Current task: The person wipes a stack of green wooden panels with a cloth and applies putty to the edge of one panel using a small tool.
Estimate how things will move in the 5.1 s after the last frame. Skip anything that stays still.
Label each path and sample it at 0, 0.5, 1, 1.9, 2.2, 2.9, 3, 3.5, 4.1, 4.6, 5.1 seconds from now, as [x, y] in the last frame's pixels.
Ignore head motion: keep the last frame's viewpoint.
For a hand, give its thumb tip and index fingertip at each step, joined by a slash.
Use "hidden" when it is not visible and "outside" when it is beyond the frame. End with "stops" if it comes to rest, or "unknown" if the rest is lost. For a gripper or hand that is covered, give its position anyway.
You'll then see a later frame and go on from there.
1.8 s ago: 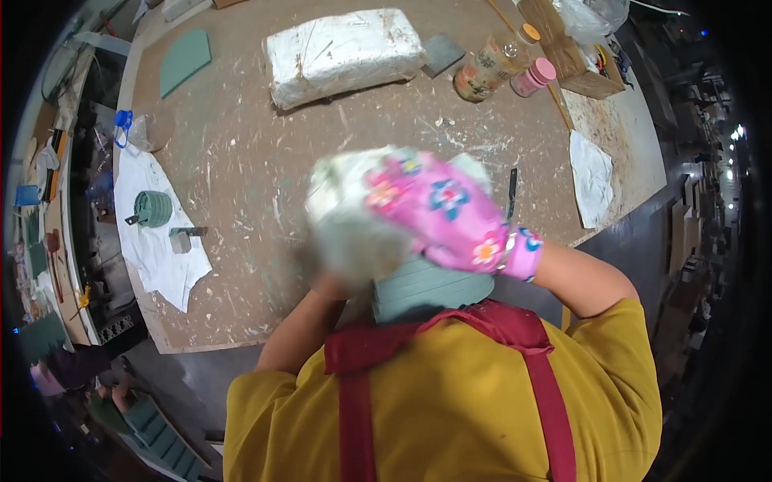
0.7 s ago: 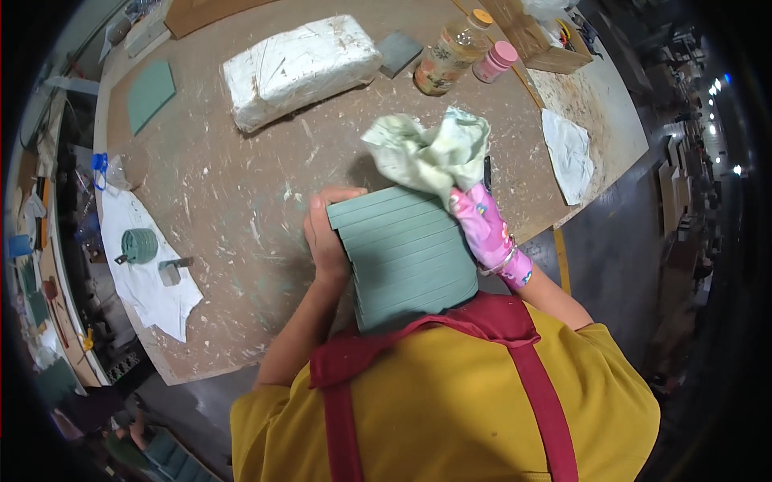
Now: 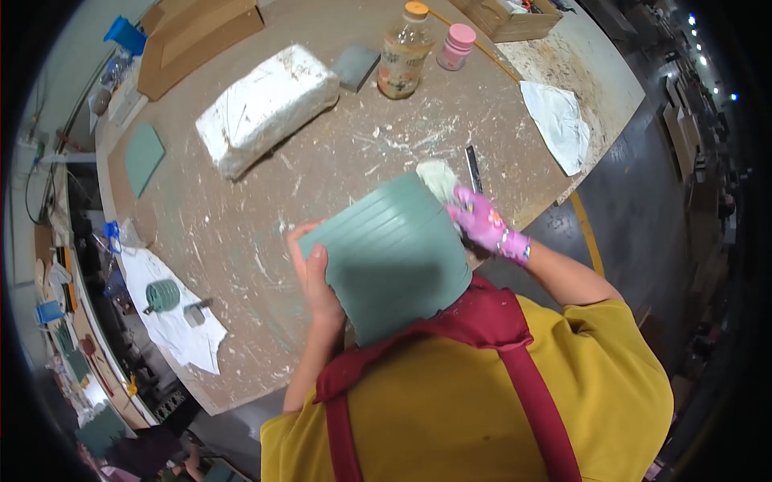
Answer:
stack of green wooden panels: [388, 257] [378, 258] [361, 255] [373, 253] [390, 272] [399, 256] [401, 254] [388, 288] [394, 256] [392, 252] [374, 205]
crumpled pale green wiping cloth: [439, 182] [422, 149] [384, 244] [403, 278] [301, 288] [434, 156] [450, 155] [341, 226] [425, 160] [412, 161] [359, 250]
left hand: [318, 247]/[317, 228] [309, 251]/[310, 233] [304, 251]/[307, 232] [305, 240]/[314, 222] [312, 252]/[312, 222] [365, 246]/[341, 208] [359, 236]/[334, 195] [352, 253]/[340, 211] [357, 268]/[328, 218] [352, 258]/[326, 222] [371, 251]/[329, 208]
right hand: [442, 201]/[435, 182] [429, 196]/[425, 185] [424, 259]/[403, 233] [464, 282]/[436, 276] [350, 268]/[311, 254] [447, 186]/[446, 169] [462, 172]/[460, 159] [399, 237]/[387, 213] [432, 179]/[425, 163] [425, 194]/[417, 170] [415, 295]/[382, 275]

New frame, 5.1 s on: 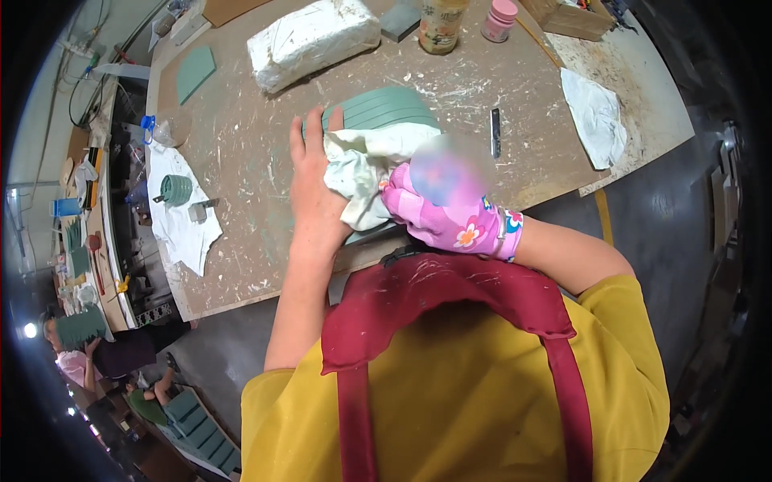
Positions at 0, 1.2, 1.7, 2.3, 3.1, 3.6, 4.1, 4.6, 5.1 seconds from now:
stack of green wooden panels: [386, 120] [390, 149] [386, 152] [385, 177] [410, 181] [339, 211] [277, 229] [283, 216] [301, 197]
crumpled pale green wiping cloth: [365, 169] [321, 196] [315, 194] [485, 71] [498, 83] stops
left hand: [373, 163]/[344, 113] [331, 153]/[325, 134] [323, 160]/[324, 139] [309, 154]/[317, 137] [378, 241]/[358, 206] [323, 257]/[254, 233] [262, 263]/[244, 230] [288, 256]/[262, 219] [285, 258]/[269, 219]
right hand: [407, 228]/[379, 196] [350, 240]/[335, 224] [356, 251]/[321, 219] [503, 71]/[505, 49] [460, 115]/[443, 124] [399, 141]/[400, 144] [265, 167]/[264, 155] [272, 153]/[274, 149] [299, 119]/[298, 123]

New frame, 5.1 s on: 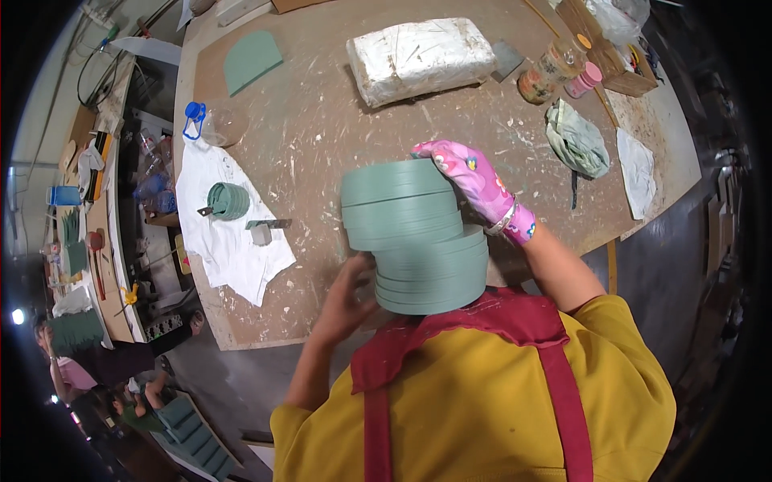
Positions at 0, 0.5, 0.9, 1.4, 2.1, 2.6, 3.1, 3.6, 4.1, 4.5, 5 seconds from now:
stack of green wooden panels: [414, 236] [419, 232] [476, 214] [491, 208] [497, 208] [500, 217] [470, 212] [505, 236] [418, 264] [427, 261] [450, 227]
left hand: [377, 296]/[356, 252] [346, 213]/[349, 181] [406, 189]/[401, 164] [472, 197]/[478, 179] [491, 165]/[494, 140] [544, 153]/[532, 144] [402, 190]/[403, 171] [445, 203]/[445, 184] [404, 301]/[390, 247] [394, 327]/[364, 257] [437, 276]/[390, 233]
right hand: [434, 157]/[418, 156] [471, 188]/[450, 153] [527, 157]/[500, 133] [521, 144]/[492, 132] [517, 142]/[486, 134] [509, 145]/[484, 135] [507, 150]/[482, 138] [552, 193]/[536, 175] [406, 216]/[421, 186] [443, 193]/[441, 185] [469, 143]/[447, 155]

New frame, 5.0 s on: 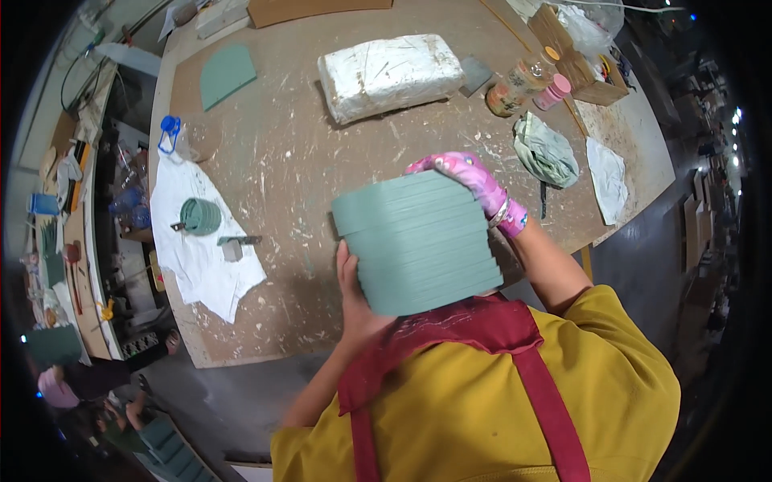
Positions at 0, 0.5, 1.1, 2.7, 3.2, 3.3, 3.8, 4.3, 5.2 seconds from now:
stack of green wooden panels: [417, 241] [439, 156] [431, 140] [441, 154] [439, 162] [438, 161] [439, 165] stops
left hand: [406, 290]/[358, 249] [429, 227]/[379, 166] [426, 212]/[368, 166] [443, 231]/[396, 205] [437, 223]/[385, 194] [439, 227]/[386, 197] [379, 172]/[379, 163] [379, 146]/[374, 145] [366, 130]/[371, 129]
right hand: [435, 157]/[413, 170] [469, 80]/[445, 90] [503, 154]/[486, 123] [513, 178]/[497, 167] [509, 148]/[486, 148] [511, 153]/[489, 152] [496, 115]/[462, 126] [488, 99]/[461, 111] [476, 94]/[453, 100]

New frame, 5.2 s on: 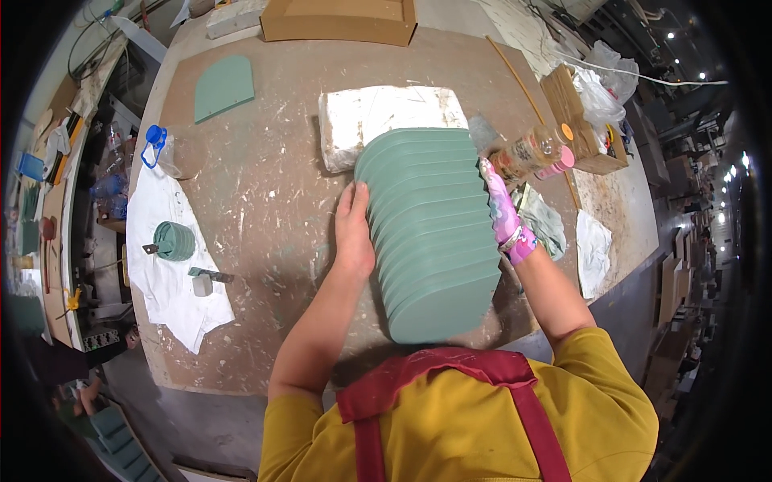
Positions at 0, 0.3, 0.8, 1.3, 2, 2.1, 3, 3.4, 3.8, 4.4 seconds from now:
small pink putty jar: [552, 165] [552, 165] [552, 165] [552, 165] [552, 165] [552, 165] [552, 165] [552, 165] [542, 162] [521, 311]
left hand: [359, 182]/[365, 177] [362, 186]/[366, 176] [357, 188]/[368, 177] [403, 319]/[367, 273] [403, 306]/[365, 268] [403, 305]/[366, 271] [399, 308]/[361, 282] [389, 319]/[344, 296] [419, 340]/[421, 324] [535, 339]/[528, 308]
right hand: [480, 159]/[455, 160] [480, 159]/[455, 162] [480, 157]/[457, 159] [490, 277]/[494, 238] [458, 282]/[473, 241] [458, 281]/[473, 241] [465, 288]/[478, 247] [568, 156]/[586, 128] [544, 152]/[553, 134] [574, 267]/[571, 239]

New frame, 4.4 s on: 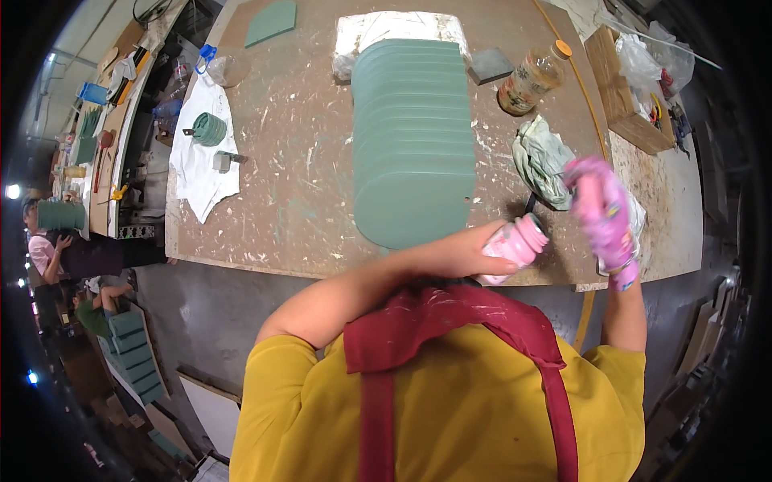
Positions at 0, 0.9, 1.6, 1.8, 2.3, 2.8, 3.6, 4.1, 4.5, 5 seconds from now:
crumpled pale green wiping cloth: [543, 161] [543, 155] [645, 183] [604, 165] [557, 160] stops
small pink putty jar: [511, 248] [386, 235] [390, 232] [386, 232] [394, 233] [412, 226] [458, 232] [485, 229] [323, 196] [235, 219]
round pink jar lid: [589, 119] [590, 146] [590, 146] [590, 146] [590, 146] [590, 146] hidden hidden hidden hidden
small white rag: [635, 229] [635, 229] [635, 229] [635, 229] [653, 237] [666, 236] [599, 159] [619, 187] stops
left hand: [513, 275]/[518, 243] [404, 264]/[392, 212] [416, 261]/[402, 203] [416, 260]/[400, 203] [434, 263]/[413, 204] [448, 258]/[436, 205] [480, 263]/[480, 200] [491, 265]/[487, 203] [335, 222]/[315, 189] [236, 229]/[211, 204]
right hand: [569, 195]/[572, 166] [550, 186]/[554, 155] [654, 189]/[658, 183] [605, 178]/[612, 167] [675, 247]/[674, 250] [681, 252]/[688, 239] [595, 182]/[611, 162] [566, 135]/[566, 124] [562, 141]/[564, 112] [254, 158]/[259, 146]

